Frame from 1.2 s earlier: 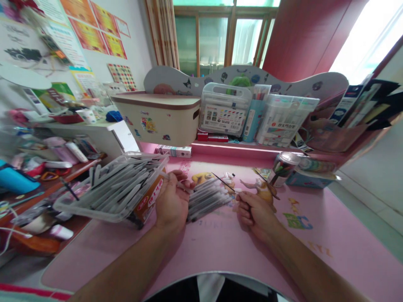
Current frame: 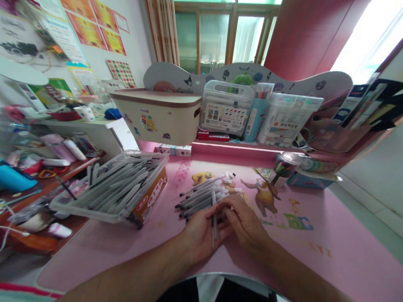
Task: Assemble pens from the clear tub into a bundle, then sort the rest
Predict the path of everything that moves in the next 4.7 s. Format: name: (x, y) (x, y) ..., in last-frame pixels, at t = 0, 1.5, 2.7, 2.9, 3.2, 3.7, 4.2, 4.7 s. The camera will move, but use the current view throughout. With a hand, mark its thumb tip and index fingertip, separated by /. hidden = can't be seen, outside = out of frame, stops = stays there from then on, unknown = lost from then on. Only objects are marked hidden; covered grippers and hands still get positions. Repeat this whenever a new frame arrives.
translucent gel pen: (214, 214) (116, 167) hidden hidden hidden hidden hidden hidden
translucent gel pen: hidden (208, 217) (208, 217) (208, 217) (208, 217) (208, 217) (213, 211) (227, 186)
left hand: (220, 207)/(225, 205) (123, 169)/(127, 161) (92, 113)/(108, 113) (121, 130)/(132, 126) (135, 147)/(146, 144) (175, 207)/(186, 201) (233, 253)/(238, 223) (233, 208)/(234, 207)
right hand: (228, 210)/(221, 210) (222, 210)/(216, 209) (221, 210)/(216, 209) (220, 210)/(216, 209) (221, 210)/(217, 210) (222, 210)/(220, 211) (236, 200)/(230, 199) (231, 200)/(230, 206)

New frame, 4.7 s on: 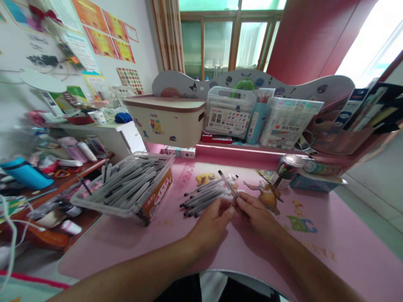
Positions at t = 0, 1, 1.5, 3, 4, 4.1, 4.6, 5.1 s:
translucent gel pen: (229, 187) (222, 195) (217, 232) (215, 197) (214, 192) (214, 194) (183, 180) (214, 204)
thin black pen refill: hidden hidden hidden hidden hidden hidden (226, 183) (224, 194)
left hand: (235, 207)/(236, 207) (229, 198)/(232, 200) (234, 215)/(236, 220) (223, 193)/(226, 197) (212, 184)/(216, 191) (215, 186)/(217, 194) (194, 176)/(192, 177) (218, 193)/(220, 200)
right hand: (234, 200)/(232, 206) (228, 205)/(228, 217) (241, 191)/(243, 209) (236, 194)/(238, 209) (238, 204)/(239, 200) (237, 202)/(236, 201) (240, 193)/(242, 200) (235, 198)/(233, 200)

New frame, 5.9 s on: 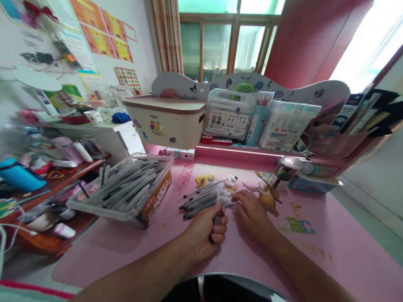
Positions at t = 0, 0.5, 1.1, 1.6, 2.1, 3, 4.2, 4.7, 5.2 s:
translucent gel pen: (218, 210) (176, 170) (123, 164) (129, 174) hidden hidden hidden hidden hidden
translucent gel pen: hidden (214, 215) (214, 215) (214, 215) (214, 215) (214, 215) (221, 200) (218, 196) (217, 229)
thin black pen refill: (214, 228) (163, 172) hidden hidden hidden hidden hidden hidden hidden
left hand: (220, 203)/(222, 211) (185, 179)/(174, 201) (140, 161)/(138, 165) (136, 180)/(136, 180) (126, 192)/(133, 167) (136, 197)/(137, 168) (230, 198)/(230, 206) (221, 191)/(223, 200) (237, 216)/(238, 214)
right hand: (238, 205)/(231, 203) (234, 210)/(228, 212) (235, 210)/(228, 211) (235, 211)/(229, 212) (235, 210)/(229, 212) (232, 214)/(226, 214) (227, 210)/(223, 218) (227, 208)/(221, 206) (241, 195)/(246, 214)

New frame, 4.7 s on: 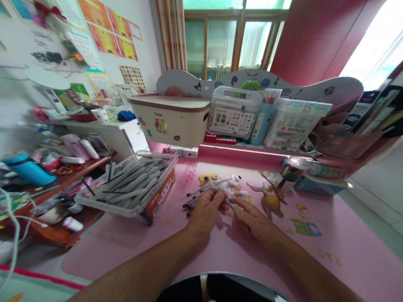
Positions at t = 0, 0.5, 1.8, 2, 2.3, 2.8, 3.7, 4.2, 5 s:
translucent gel pen: (222, 195) (220, 228) (219, 196) (219, 195) (219, 195) (218, 194) (217, 193) (192, 184) (222, 217)
thin black pen refill: hidden hidden hidden hidden hidden hidden hidden (231, 194) (235, 207)
left hand: (225, 190)/(227, 199) (241, 215)/(242, 214) (225, 191)/(227, 195) (224, 190)/(227, 195) (225, 190)/(227, 196) (224, 190)/(226, 195) (220, 187)/(222, 194) (190, 173)/(194, 177) (229, 205)/(232, 207)
right hand: (231, 207)/(225, 206) (245, 194)/(250, 214) (240, 196)/(246, 209) (242, 196)/(242, 204) (241, 198)/(243, 202) (241, 196)/(242, 206) (245, 207)/(243, 200) (248, 195)/(254, 203) (247, 205)/(242, 204)

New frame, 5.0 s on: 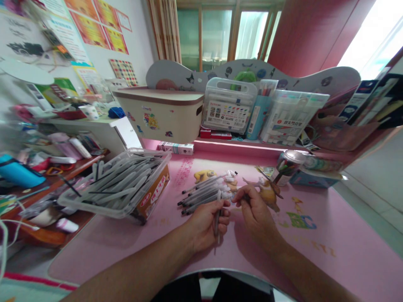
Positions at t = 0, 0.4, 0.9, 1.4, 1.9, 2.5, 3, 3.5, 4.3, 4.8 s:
translucent gel pen: (218, 214) (218, 214) (221, 216) (164, 182) (122, 166) hidden hidden hidden hidden hidden
translucent gel pen: hidden hidden hidden (207, 215) (207, 215) (207, 215) (218, 202) (226, 192) (218, 198) (216, 197)
thin black pen refill: (230, 204) (221, 230) (217, 237) (169, 180) hidden hidden hidden hidden hidden hidden
left hand: (225, 202)/(227, 204) (223, 201)/(228, 197) (232, 216)/(231, 218) (179, 189)/(184, 197) (135, 164)/(136, 162) (161, 203)/(174, 201) (235, 210)/(245, 197) (228, 191)/(223, 184) (227, 197)/(226, 204) (226, 198)/(226, 205)
right hand: (243, 201)/(238, 200) (228, 215)/(217, 203) (239, 202)/(229, 195) (233, 206)/(227, 208) (234, 207)/(228, 208) (236, 212)/(231, 212) (235, 196)/(229, 190) (237, 206)/(234, 203) (226, 209)/(214, 202) (225, 210)/(213, 209)

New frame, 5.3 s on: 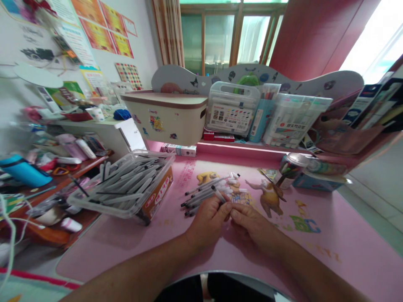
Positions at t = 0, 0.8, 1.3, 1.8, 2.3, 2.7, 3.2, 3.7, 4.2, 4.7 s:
translucent gel pen: (223, 200) (221, 220) (221, 195) (219, 193) (219, 193) (219, 193) (219, 192) (203, 181) (211, 191) (226, 211)
left hand: (231, 202)/(231, 210) (233, 202)/(236, 218) (230, 195)/(234, 196) (225, 189)/(230, 194) (226, 189)/(230, 194) (225, 189)/(229, 194) (226, 188)/(229, 196) (194, 171)/(203, 176) (225, 190)/(222, 187) (230, 202)/(234, 202)
right hand: (229, 210)/(226, 219) (239, 194)/(245, 211) (242, 190)/(244, 209) (241, 191)/(240, 206) (237, 196)/(240, 209) (238, 194)/(239, 206) (244, 208)/(241, 198) (239, 204)/(242, 206) (235, 200)/(240, 204) (240, 202)/(234, 205)

